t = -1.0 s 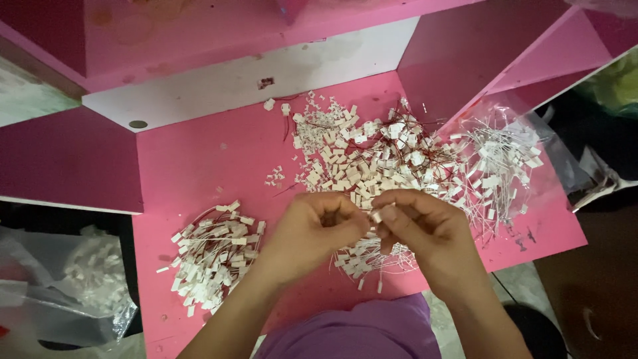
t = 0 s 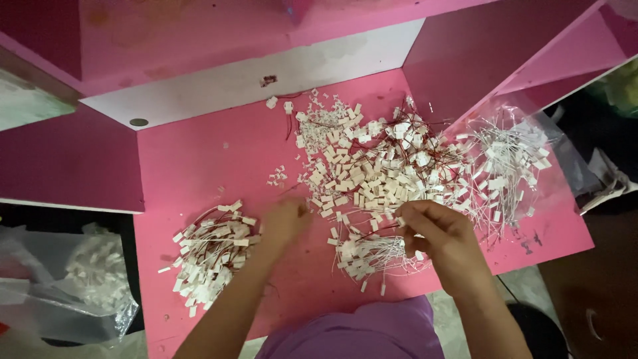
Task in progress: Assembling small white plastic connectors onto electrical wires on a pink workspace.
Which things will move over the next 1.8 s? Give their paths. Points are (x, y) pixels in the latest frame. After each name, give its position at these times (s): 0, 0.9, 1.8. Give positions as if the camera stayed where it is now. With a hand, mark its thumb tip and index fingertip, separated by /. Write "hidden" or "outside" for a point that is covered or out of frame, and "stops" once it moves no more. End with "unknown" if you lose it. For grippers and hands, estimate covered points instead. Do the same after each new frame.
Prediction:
white plastic connector with wire: (400, 221) (376, 211) (379, 218)
left hand: (305, 216)/(303, 215) (367, 218)/(369, 203) (372, 228)/(372, 214)
right hand: (410, 212)/(401, 214) (385, 217)/(375, 219) (394, 216)/(392, 219)

